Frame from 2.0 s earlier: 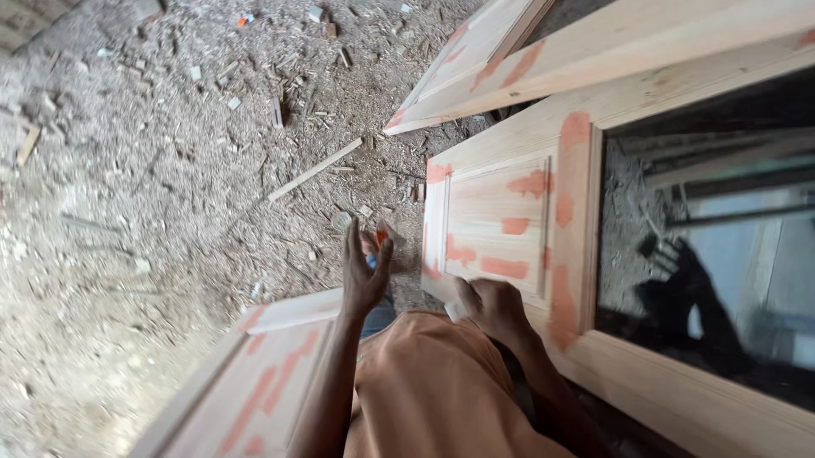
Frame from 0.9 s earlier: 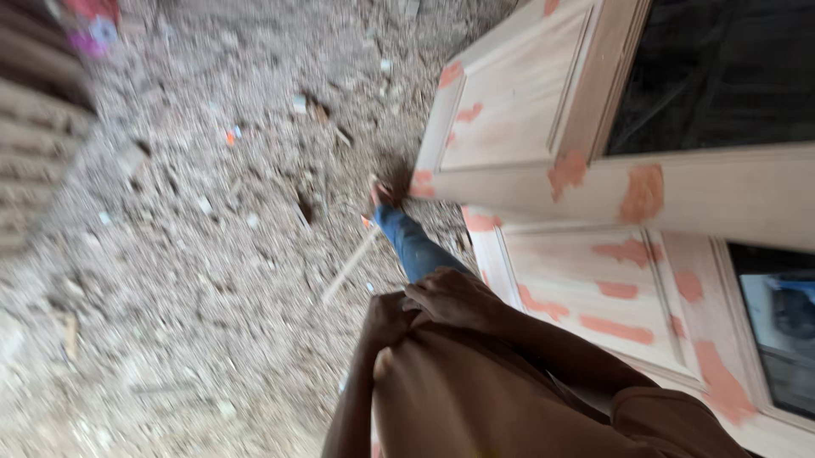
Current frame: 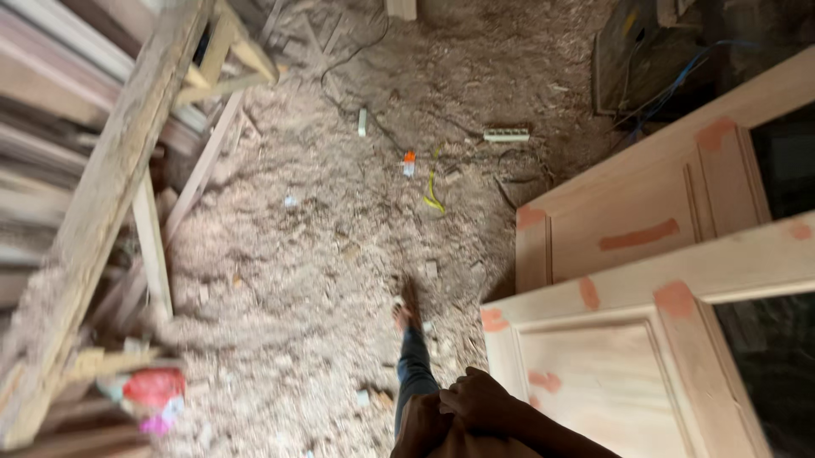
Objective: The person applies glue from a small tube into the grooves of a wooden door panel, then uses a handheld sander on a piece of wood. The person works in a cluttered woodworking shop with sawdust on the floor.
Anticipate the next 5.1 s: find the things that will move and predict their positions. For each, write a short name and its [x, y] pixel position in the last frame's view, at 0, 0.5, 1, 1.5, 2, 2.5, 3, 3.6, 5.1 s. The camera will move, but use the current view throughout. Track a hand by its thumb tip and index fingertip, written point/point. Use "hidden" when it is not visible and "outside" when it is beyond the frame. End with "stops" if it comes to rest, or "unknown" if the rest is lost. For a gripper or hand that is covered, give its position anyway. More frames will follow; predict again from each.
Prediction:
small white glue tube: hidden [381, 189] [435, 51] outside outside outside outside outside outside
left hand: [453, 404]/[450, 402] [393, 187]/[394, 184] [443, 51]/[447, 56] outside outside outside outside outside outside
right hand: [448, 414]/[455, 404] [418, 202]/[421, 208] [449, 69]/[449, 81] outside outside outside outside outside outside

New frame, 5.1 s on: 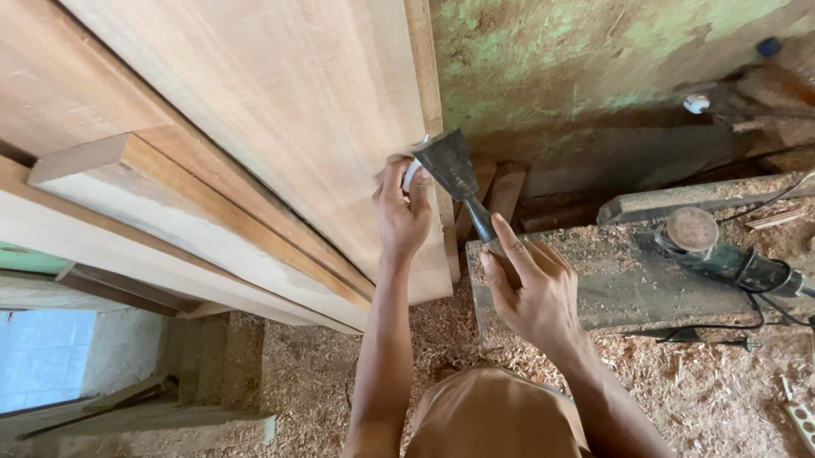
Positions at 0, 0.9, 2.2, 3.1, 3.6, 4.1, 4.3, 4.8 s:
small white glue tube: [411, 173] [434, 291] outside outside outside outside outside outside
metal scraper with dark handle: [461, 184] [564, 269] hidden hidden hidden hidden hidden hidden
left hand: [424, 167]/[421, 168] [446, 296]/[433, 284] outside outside outside outside outside outside
right hand: [490, 261]/[503, 217] [582, 314]/[589, 318] outside outside outside outside outside outside

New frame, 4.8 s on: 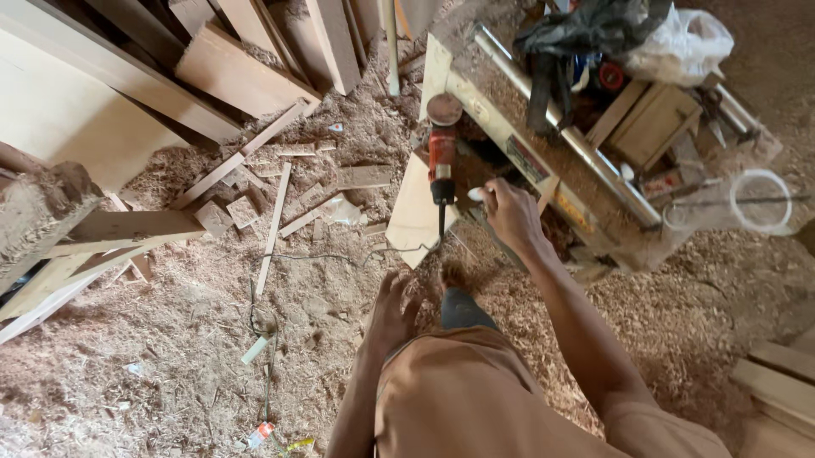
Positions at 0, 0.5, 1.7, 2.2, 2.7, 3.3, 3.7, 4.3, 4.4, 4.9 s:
small white glue tube: [478, 193] hidden [259, 430] hidden hidden outside outside outside outside outside
left hand: [418, 295]/[408, 278] [410, 334]/[396, 324] [275, 438]/[256, 421] outside outside outside outside outside outside outside
right hand: [480, 195]/[480, 190] [478, 148]/[479, 149] [257, 444]/[250, 436] outside outside outside outside outside outside outside

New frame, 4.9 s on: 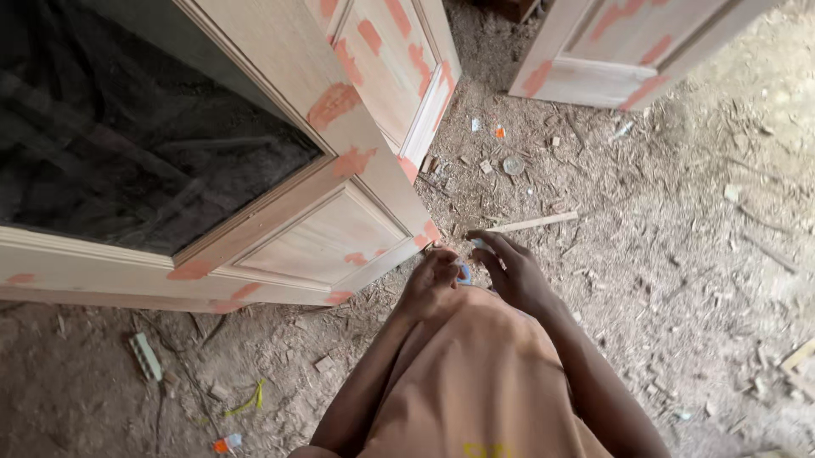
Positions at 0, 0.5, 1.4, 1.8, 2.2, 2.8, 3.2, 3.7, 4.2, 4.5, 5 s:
small white glue tube: [480, 243] [449, 193] [413, 133] [402, 131] [402, 133] [408, 132] [405, 131] [404, 132] [404, 132] [405, 134] [407, 139]
small glue tube cap: hidden hidden hidden hidden [457, 145] [423, 121] [416, 129] [407, 140] [404, 145] stops
left hand: [454, 269]/[457, 262] [429, 189]/[430, 187] [482, 158]/[477, 154] [466, 136]/[462, 134] [456, 126]/[452, 123] [426, 120]/[422, 117] [414, 126]/[411, 123] [409, 140]/[407, 135] [407, 146]/[404, 140] [404, 149]/[401, 144] [404, 150]/[401, 147]
right hand: [475, 252]/[469, 229] [446, 113]/[435, 101] [420, 132]/[416, 130] [409, 136]/[403, 128] [407, 137]/[405, 128] [400, 137]/[411, 135] [395, 135]/[410, 136] [395, 136]/[406, 136] [395, 135]/[404, 134] [396, 138]/[406, 136] [398, 143]/[408, 146]

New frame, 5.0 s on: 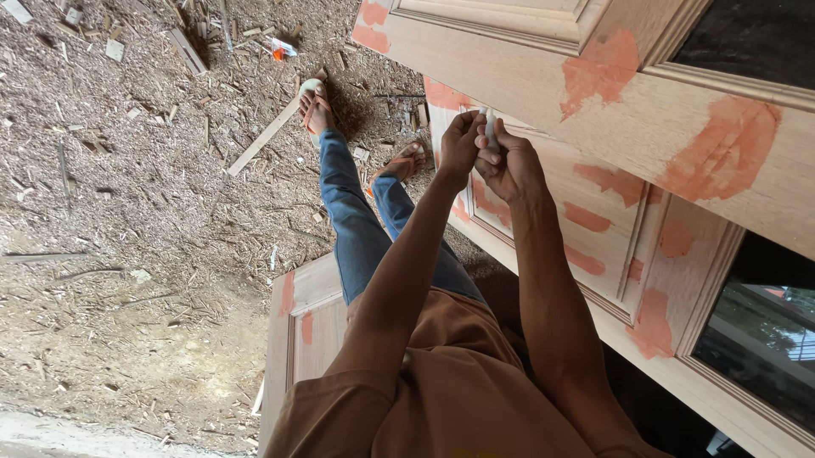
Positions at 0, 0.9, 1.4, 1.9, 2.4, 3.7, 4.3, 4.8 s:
small white glue tube: [492, 132] [484, 128] [505, 162] [517, 181] [524, 179] [507, 128] stops
right hand: [500, 120]/[485, 125] [492, 114]/[477, 121] [515, 153]/[497, 159] [527, 174]/[509, 175] [519, 182]/[518, 172] [501, 127]/[502, 127] stops

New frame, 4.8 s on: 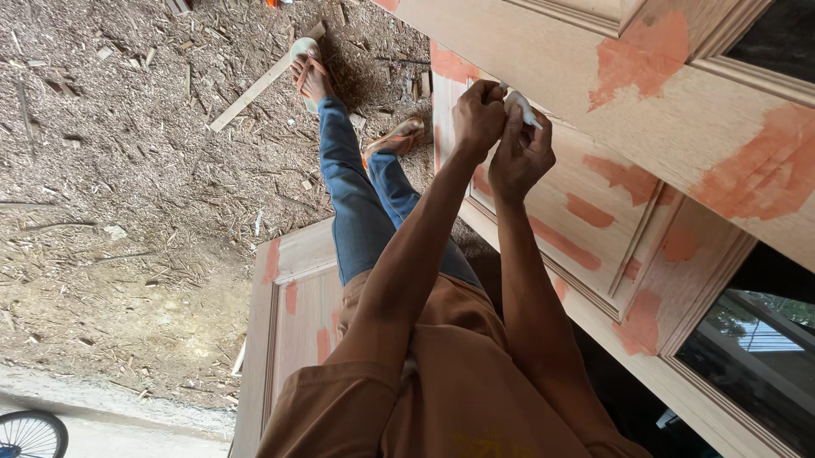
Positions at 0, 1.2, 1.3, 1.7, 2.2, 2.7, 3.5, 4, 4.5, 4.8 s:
small white glue tube: [522, 109] [528, 113] [528, 112] [528, 112] [529, 113] [531, 117] [539, 133] [512, 176] [524, 146] [520, 127]
small glue tube cap: [503, 85] [505, 85] [504, 84] [504, 84] [505, 85] [505, 83] [506, 85] [509, 89] [500, 105] [502, 101]
left hand: [495, 101]/[502, 91] [499, 97]/[505, 92] [498, 98]/[505, 93] [500, 95]/[506, 94] [501, 93]/[506, 93] [502, 90]/[508, 93] [504, 88]/[509, 95] [501, 93]/[508, 95] [498, 104]/[500, 110] [498, 103]/[501, 109]
right hand: [518, 109]/[520, 108] [521, 113]/[525, 109] [522, 113]/[525, 110] [521, 113]/[525, 110] [522, 114]/[526, 110] [524, 121]/[529, 117] [529, 135]/[536, 135] [504, 172]/[516, 173] [508, 144]/[512, 145] [511, 130]/[512, 134]

